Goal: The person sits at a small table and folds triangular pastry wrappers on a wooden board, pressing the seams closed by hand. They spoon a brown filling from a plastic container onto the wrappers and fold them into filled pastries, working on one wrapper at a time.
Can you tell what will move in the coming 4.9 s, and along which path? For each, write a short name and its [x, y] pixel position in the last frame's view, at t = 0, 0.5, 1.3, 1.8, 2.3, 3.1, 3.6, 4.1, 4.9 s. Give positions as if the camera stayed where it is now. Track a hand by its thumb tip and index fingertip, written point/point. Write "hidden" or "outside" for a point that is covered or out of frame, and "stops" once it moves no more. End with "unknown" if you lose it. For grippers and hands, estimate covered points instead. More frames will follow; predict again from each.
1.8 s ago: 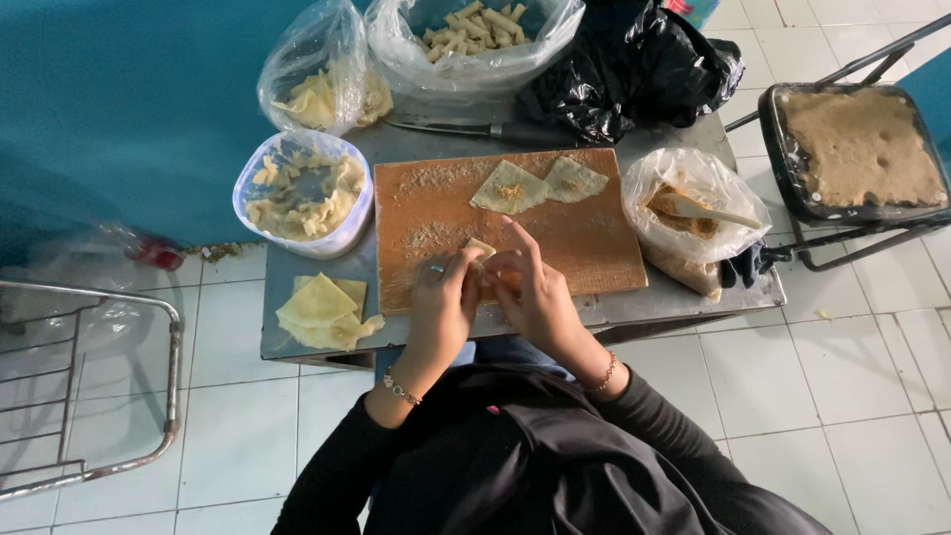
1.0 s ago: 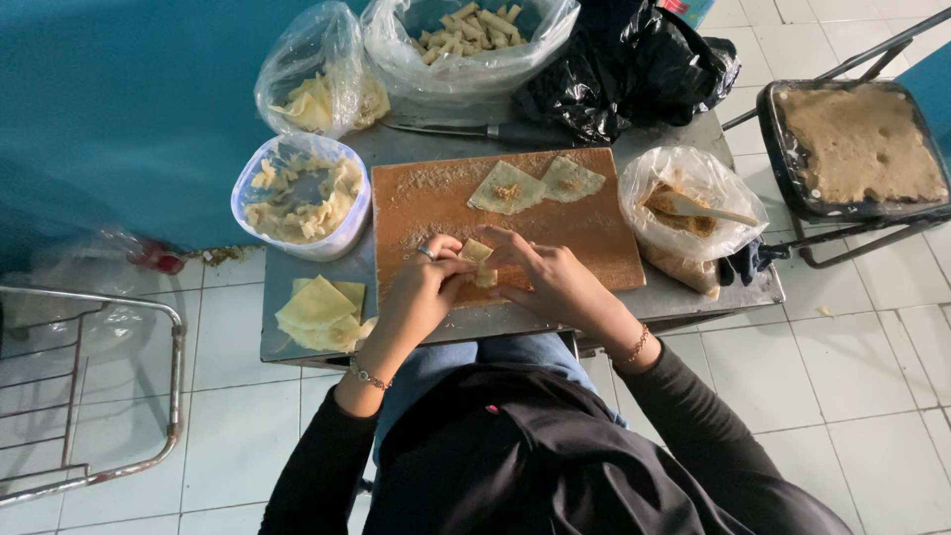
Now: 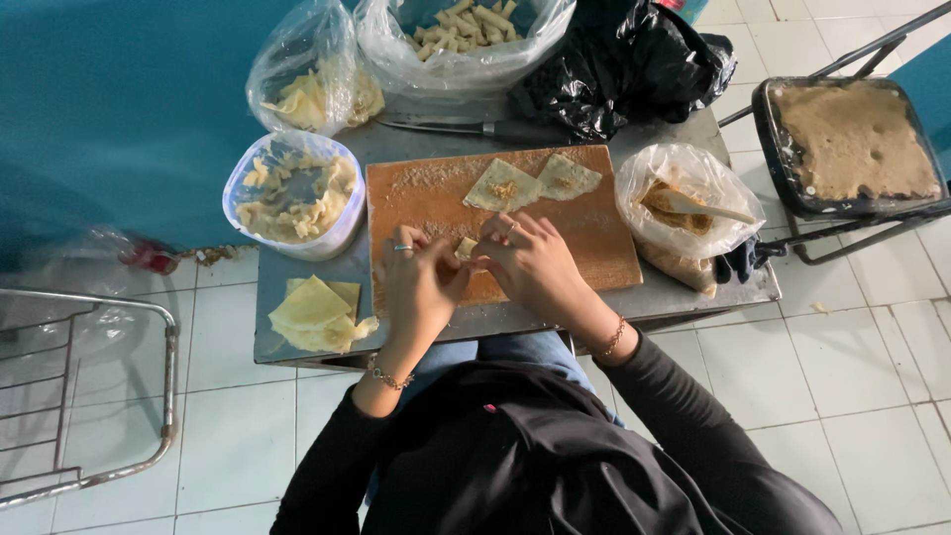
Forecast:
left hand: [471, 266]/[455, 261] [468, 273]/[460, 263] [473, 266]/[468, 256] [464, 262]/[465, 258] [460, 271]/[459, 237] [454, 286]/[445, 274] [408, 246]/[395, 197] [481, 194]/[465, 187] [471, 186]/[483, 173]
right hand: [484, 268]/[480, 258] [499, 276]/[487, 262] [481, 261]/[480, 258] [479, 265]/[476, 253] [486, 263]/[470, 242] [482, 253]/[465, 228] [477, 261]/[463, 252] [508, 159]/[509, 151] [525, 176]/[533, 161]

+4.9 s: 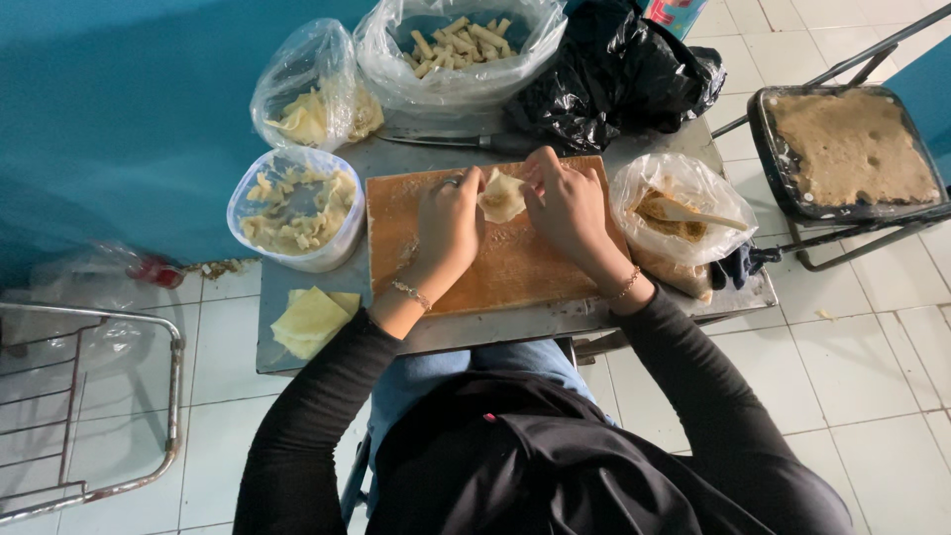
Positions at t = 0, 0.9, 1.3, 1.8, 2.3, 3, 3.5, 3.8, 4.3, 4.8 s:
filled pastry wrapper: [502, 198] [500, 254] [500, 251] [501, 256] [498, 250] [498, 247] stops
left hand: [471, 198]/[481, 185] [500, 265]/[500, 250] [499, 269]/[499, 249] [493, 278]/[496, 268] [494, 268]/[482, 269] [485, 268]/[491, 247] [480, 269]/[495, 248] [489, 268]/[494, 259] [479, 292]/[479, 282] [489, 286]/[492, 250]
right hand: [523, 187]/[531, 172] [515, 271]/[539, 228] [515, 275]/[520, 232] [519, 296]/[517, 266] [517, 271]/[515, 260] [506, 270]/[509, 253] [505, 263]/[508, 260] [508, 261]/[507, 248] stops

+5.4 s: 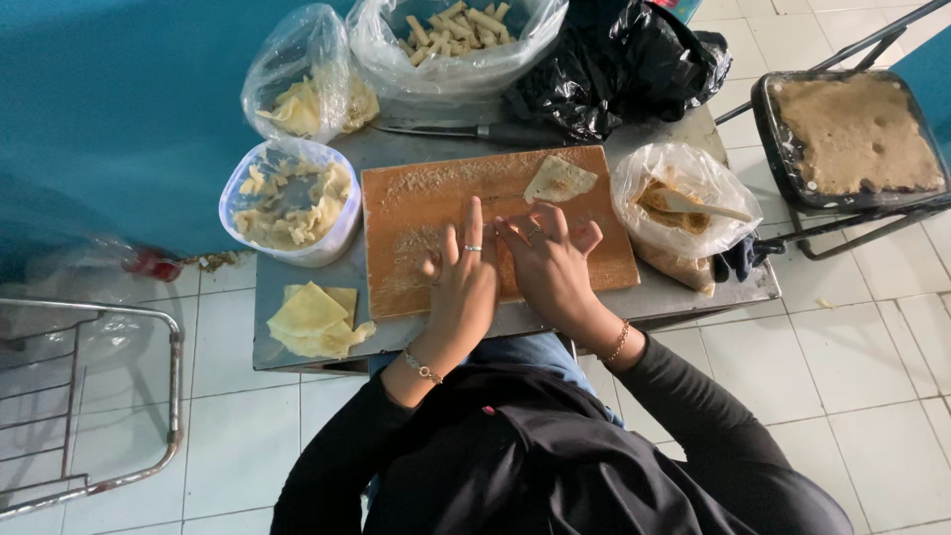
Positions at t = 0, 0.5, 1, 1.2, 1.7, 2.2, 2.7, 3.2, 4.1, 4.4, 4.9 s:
filled pastry wrapper: [559, 180] [559, 180] [559, 180] [559, 180] [556, 180] [560, 174] [561, 174] [547, 204] [522, 242] stops
left hand: [484, 270]/[484, 220] [473, 273]/[474, 253] [453, 227]/[460, 182] [440, 224]/[449, 188] [532, 191]/[519, 188] [532, 177]/[540, 174] [554, 172]/[544, 155] [526, 202]/[527, 181] [524, 256]/[524, 233] [524, 258]/[527, 240] [527, 275]/[520, 253]
right hand: [517, 251]/[500, 225] [515, 241]/[495, 215] [501, 226]/[491, 207] [511, 231]/[507, 226] [563, 150]/[564, 137] [583, 176]/[584, 168] [582, 163]/[589, 145] [573, 198]/[584, 170] [543, 254]/[560, 203] [534, 254]/[556, 203] [538, 273]/[543, 194]

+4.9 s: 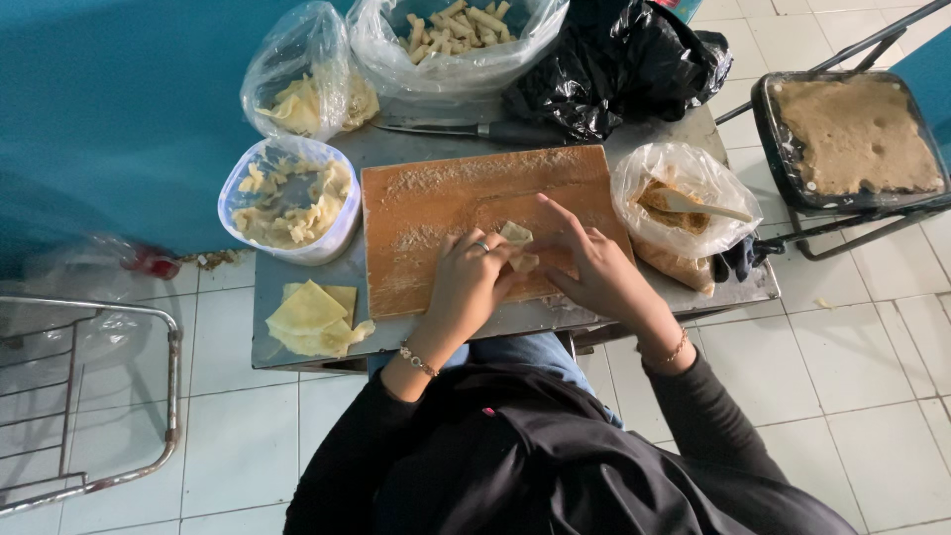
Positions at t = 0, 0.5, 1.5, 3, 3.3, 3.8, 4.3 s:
filled pastry wrapper: [519, 245] [515, 237] [512, 235] [505, 229] [499, 227] [497, 220] [495, 34]
left hand: [526, 274]/[520, 253] [516, 248]/[515, 234] [490, 249]/[504, 233] [490, 261]/[492, 248] [488, 257]/[491, 222] [378, 288]/[383, 271] [330, 309]/[299, 285]
right hand: [538, 272]/[543, 193] [533, 248]/[530, 228] [527, 249]/[529, 242] [522, 237]/[513, 228] [532, 244]/[507, 213] [511, 227]/[502, 219] [522, 138]/[512, 73]

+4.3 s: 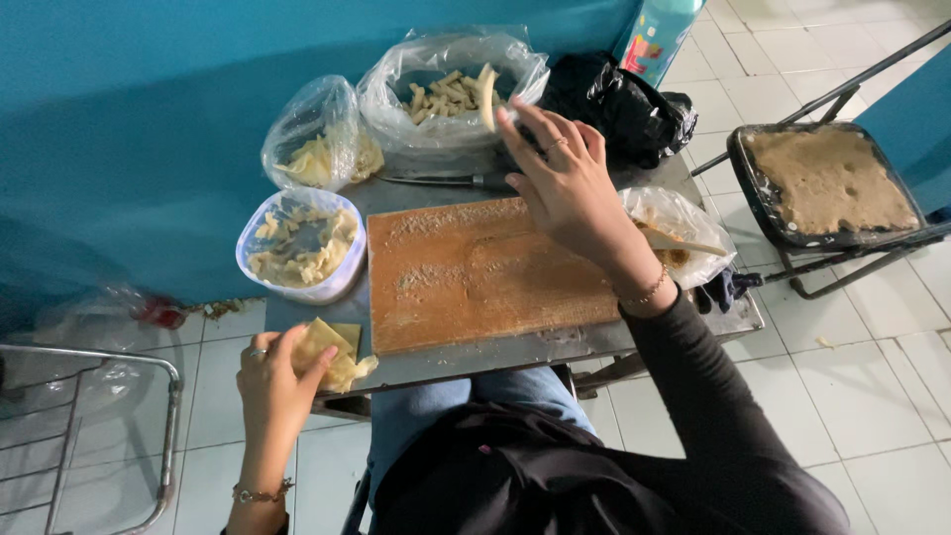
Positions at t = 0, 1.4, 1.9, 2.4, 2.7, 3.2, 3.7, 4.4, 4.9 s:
triangular pastry wrapper: hidden [463, 300] [476, 320] [510, 296] [615, 256] [584, 288] stops
triangular pastry wrapper: hidden [458, 301] [472, 320] [474, 322] [472, 325] [483, 327] [495, 320] [515, 294] [516, 292]
left hand: [332, 352]/[304, 329] [463, 315]/[455, 288] [488, 341]/[470, 299] [468, 337]/[455, 308] [467, 336]/[455, 313] [486, 344]/[483, 330] [490, 346]/[488, 334] [318, 338]/[305, 323] [312, 372]/[286, 361]
right hand: [515, 186]/[503, 130] [499, 318]/[502, 298] [494, 344]/[489, 322] [535, 288]/[525, 293] [630, 261]/[625, 258] [580, 315]/[579, 303] [513, 335]/[510, 323] [539, 299]/[542, 279] [567, 276]/[569, 250]

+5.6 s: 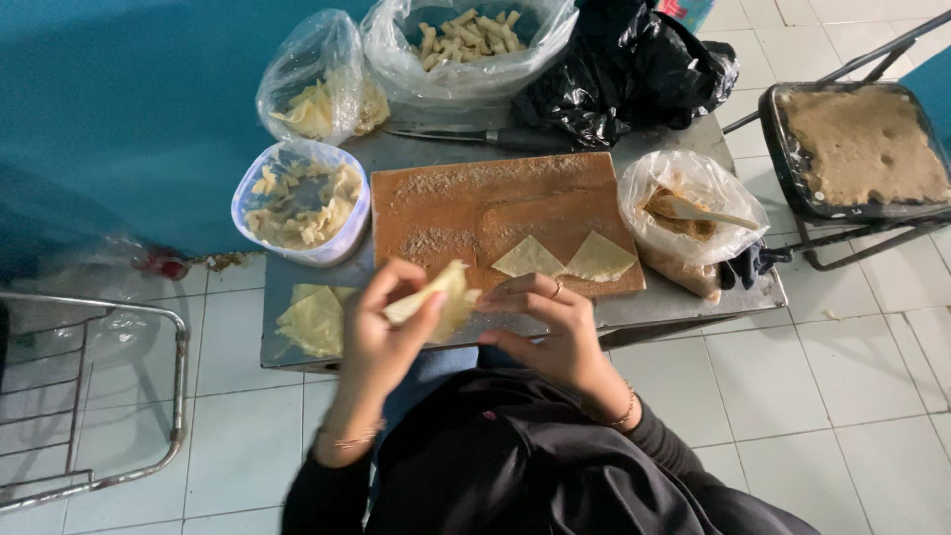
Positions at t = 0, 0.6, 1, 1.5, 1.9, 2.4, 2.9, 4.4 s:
triangular pastry wrapper: [431, 299] [496, 296] [492, 305] [474, 306] [477, 290] [489, 271] stops
thin bunch of pastry wrappers: [441, 302] [501, 295] [510, 286] [562, 266] [591, 256] [603, 254] [600, 253] [445, 286]
left hand: [438, 295]/[423, 295] [489, 308]/[485, 293] [488, 310]/[483, 308] [440, 313]/[454, 302] [481, 286]/[467, 261] [477, 264]/[478, 255] [472, 267]/[463, 246] [496, 304]/[475, 276]
right hand: [486, 339]/[486, 308] [493, 340]/[512, 302] [526, 305]/[523, 293] [598, 252]/[583, 244] [627, 242]/[613, 239] [639, 241]/[626, 238] [636, 245]/[624, 240] [508, 298]/[512, 289]

